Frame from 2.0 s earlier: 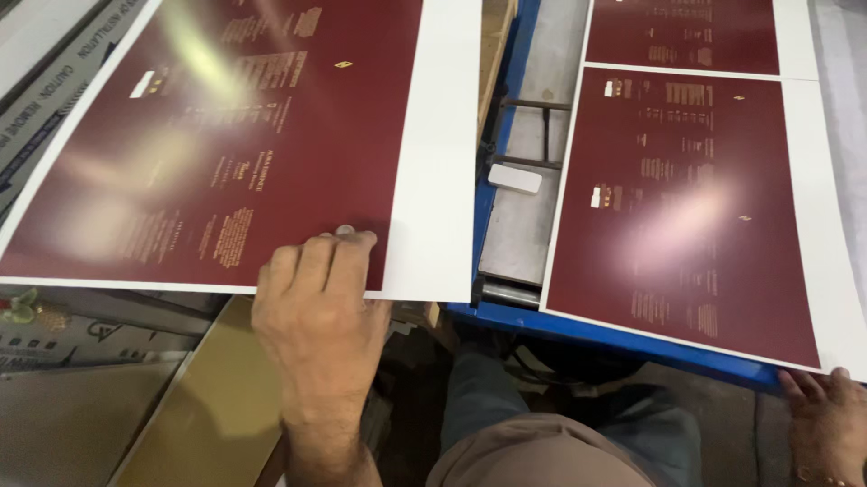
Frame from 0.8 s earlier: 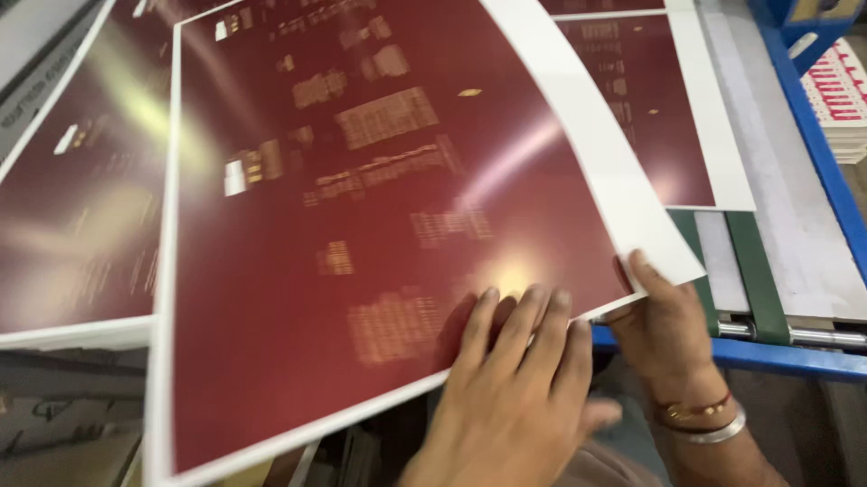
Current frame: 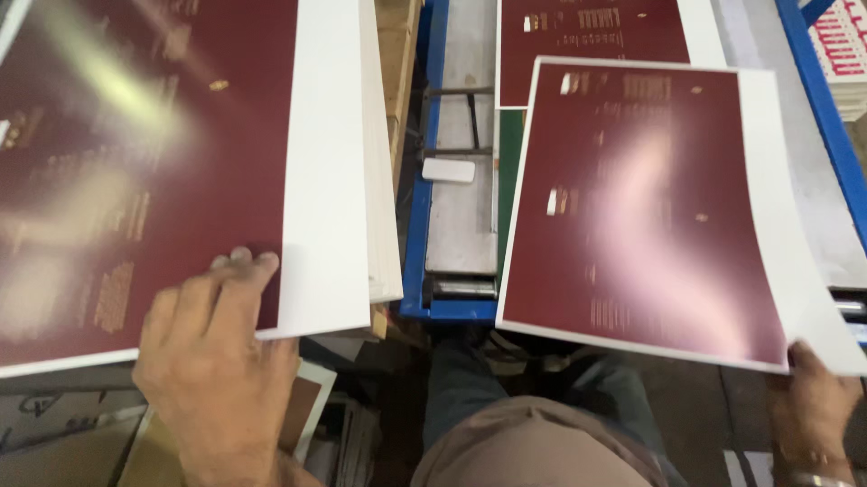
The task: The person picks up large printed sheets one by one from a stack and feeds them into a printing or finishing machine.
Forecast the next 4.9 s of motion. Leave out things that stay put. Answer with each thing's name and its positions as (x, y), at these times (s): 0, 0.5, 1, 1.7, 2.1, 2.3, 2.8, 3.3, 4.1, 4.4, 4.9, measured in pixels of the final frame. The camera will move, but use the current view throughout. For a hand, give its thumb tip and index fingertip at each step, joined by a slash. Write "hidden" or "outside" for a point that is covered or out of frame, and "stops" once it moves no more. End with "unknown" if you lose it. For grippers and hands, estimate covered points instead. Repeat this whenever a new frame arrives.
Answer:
maroon printed sheet: (657, 196) (629, 225) (625, 159) outside stops
maroon printed sheet: (156, 149) (167, 150) (147, 145) (115, 151) (424, 151) (553, 164) (655, 200) (648, 221) outside stops
maroon printed sheet: hidden hidden hidden hidden (50, 191) (50, 191) (132, 136) (148, 116) (127, 59) (161, 63) (156, 52)
left hand: (282, 287)/(262, 255) (284, 313)/(253, 274) (279, 320)/(258, 270) (230, 249)/(240, 209) (629, 422)/(595, 334) (504, 387)/(433, 307) (325, 280)/(274, 218) (315, 257)/(262, 221) (137, 213)/(132, 185) (270, 231)/(255, 172) unknown
right hand: (801, 348)/(808, 341) (798, 367)/(803, 359) (723, 304)/(703, 306) (640, 280)/(609, 263) (660, 249)/(646, 230) (724, 250)/(729, 230) (790, 331)/(795, 324) (798, 360)/(803, 352) (718, 312)/(748, 297) (686, 288)/(737, 267) (682, 275)/(729, 255)

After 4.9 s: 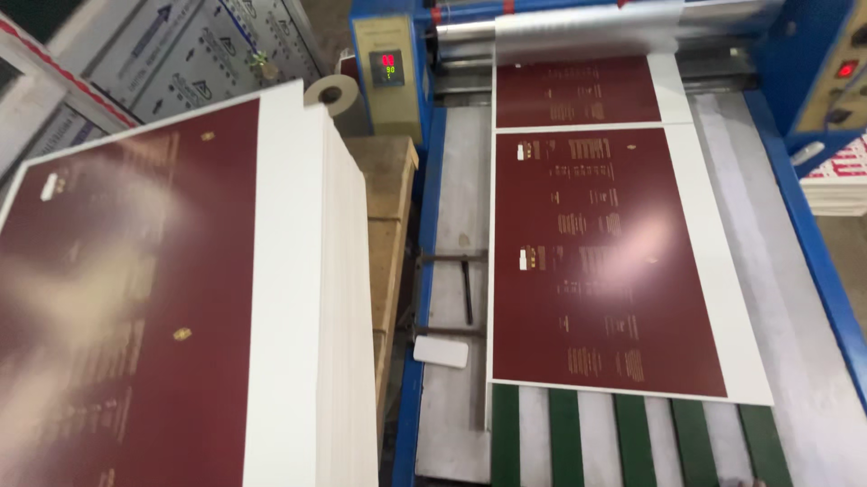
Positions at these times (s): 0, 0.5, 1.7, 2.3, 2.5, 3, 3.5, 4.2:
maroon printed sheet: (44, 368) (54, 330) outside outside outside stops
right hand: (702, 448)/(752, 425) (680, 441)/(727, 417) outside (741, 419)/(736, 417) (733, 456)/(718, 448) outside outside outside

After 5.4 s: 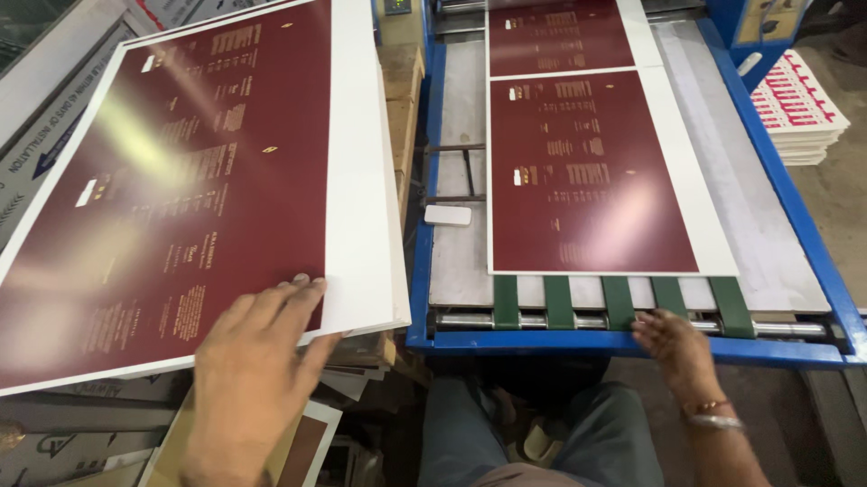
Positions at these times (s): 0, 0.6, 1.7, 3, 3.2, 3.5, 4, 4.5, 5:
maroon printed sheet: (203, 183) (339, 221) (615, 262) (565, 159) stops
maroon printed sheet: hidden (76, 254) (208, 179) (205, 187) (194, 190) (198, 207) (256, 287) (271, 295) (273, 294)
left hand: (334, 334)/(314, 283) (535, 328)/(524, 287) (330, 293)/(307, 278) (328, 332)/(314, 296) (323, 287)/(315, 287) (368, 306)/(352, 280) (528, 372)/(500, 321) (522, 384)/(499, 336) (515, 361)/(500, 353)
right hand: (668, 314)/(655, 310) (590, 300)/(557, 277) (765, 390)/(769, 381) (682, 359)/(666, 356) (675, 345)/(660, 340) (656, 328)/(638, 321) (557, 333)/(537, 316) (565, 351)/(550, 342) (575, 357)/(533, 310)

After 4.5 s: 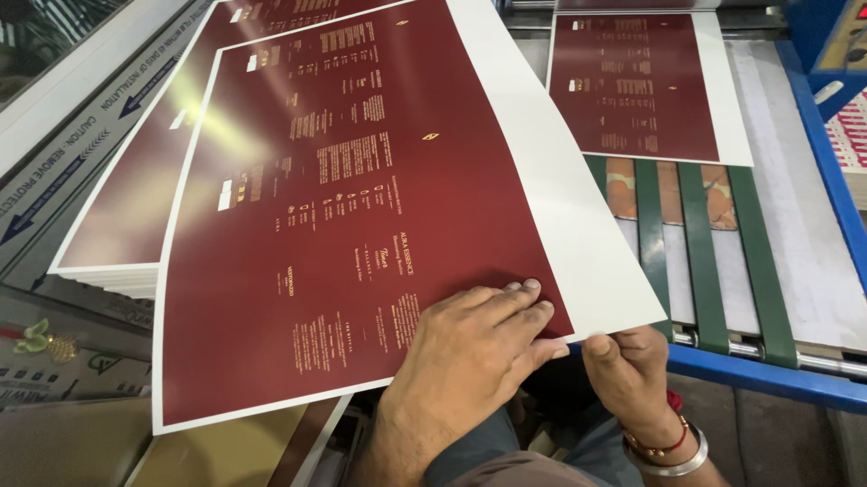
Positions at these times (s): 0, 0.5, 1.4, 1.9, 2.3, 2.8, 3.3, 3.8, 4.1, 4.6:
maroon printed sheet: (366, 203) (356, 210) (759, 141) (710, 26) outside stops
maroon printed sheet: (133, 189) (133, 189) (133, 189) (305, 121) (303, 119) (459, 120) (715, 202) (666, 177) (641, 14) (641, 14)
maroon printed sheet: hidden hidden hidden hidden hidden (225, 100) (225, 100) (305, 119) (294, 114) (284, 122)
left hand: (558, 352)/(540, 306) (554, 330)/(539, 320) (408, 291)/(363, 231) (354, 306)/(346, 268) (355, 304)/(347, 268) (541, 294)/(539, 257) (425, 257)/(388, 206) (376, 265)/(374, 239) (372, 259)/(372, 236) (380, 267)/(373, 235)
right hand: (598, 338)/(582, 332) (611, 339)/(572, 293) (794, 300)/(811, 298) (762, 198)/(772, 199) (733, 220)/(723, 221) (654, 306)/(622, 276) (786, 354)/(789, 348) (753, 291)/(754, 287) (693, 326)/(677, 325) (646, 375)/(629, 374)

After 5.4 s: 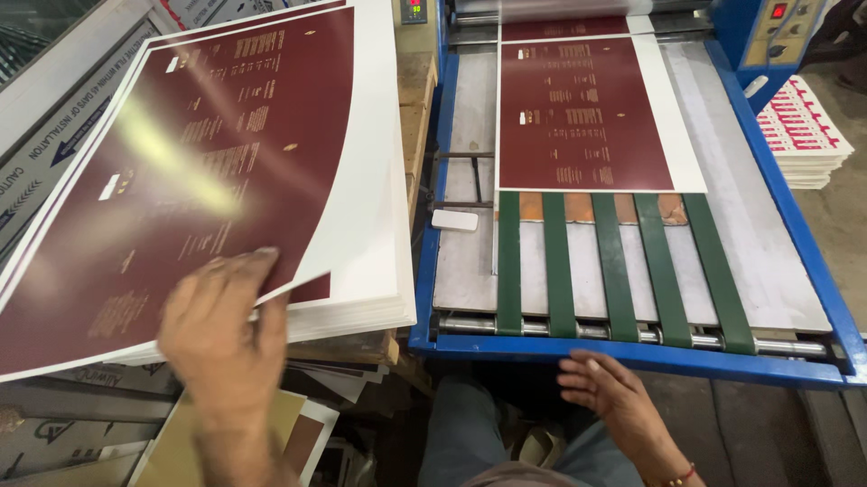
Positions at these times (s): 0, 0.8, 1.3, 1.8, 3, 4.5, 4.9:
maroon printed sheet: (217, 176) (617, 221) (606, 204) (579, 57) stops
maroon printed sheet: (318, 287) (318, 287) (236, 162) (229, 160) (605, 221) (608, 138) (608, 138)
maroon printed sheet: hidden hidden hidden hidden (215, 161) (236, 166) (228, 160)
left hand: (297, 285)/(281, 253) (360, 298)/(330, 259) (334, 314)/(330, 282) (337, 321)/(328, 285) (366, 295)/(335, 249) (344, 310)/(313, 262) (290, 283)/(285, 245)
right hand: (592, 361)/(570, 351) (737, 329)/(741, 323) (721, 298)/(730, 296) (672, 323)/(661, 321) (760, 326)/(767, 317) (701, 372)/(689, 367) (647, 345)/(631, 334)

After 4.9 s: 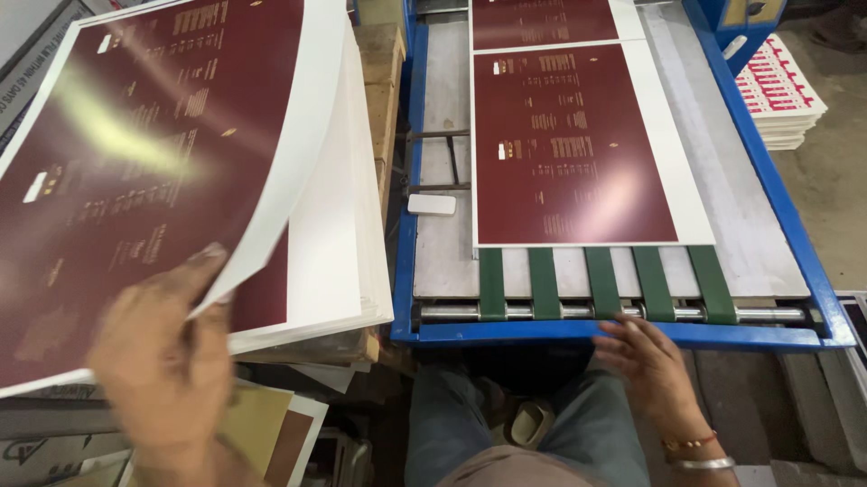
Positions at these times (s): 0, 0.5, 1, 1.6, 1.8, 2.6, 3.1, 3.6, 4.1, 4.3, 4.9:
maroon printed sheet: (156, 176) (296, 207) (503, 222) (591, 235) (588, 218) (527, 62) stops
maroon printed sheet: (278, 284) (278, 284) (278, 284) (165, 180) (163, 186) (113, 215) (340, 209) (584, 185) (605, 251) (609, 268) (588, 204)
maroon printed sheet: hidden hidden hidden hidden hidden hidden (31, 239) (31, 239) (153, 182) (159, 186) (143, 187)
left hand: (242, 308)/(232, 267) (543, 379)/(510, 303) (436, 380)/(395, 324) (295, 335)/(286, 283) (292, 332)/(284, 286) (255, 305)/(254, 261) (544, 417)/(507, 334) (299, 323)/(277, 275) (292, 335)/(278, 284) (291, 331)/(275, 286) (285, 340)/(274, 292)
right hand: (631, 326)/(614, 315) (579, 329)/(544, 292) (704, 273)/(710, 261) (759, 356)/(765, 343) (745, 325)/(751, 312) (669, 303)/(655, 298) (593, 294)/(581, 267) (720, 285)/(731, 271) (756, 366)/(759, 358) (772, 387)/(775, 380) (721, 304)/(710, 303)

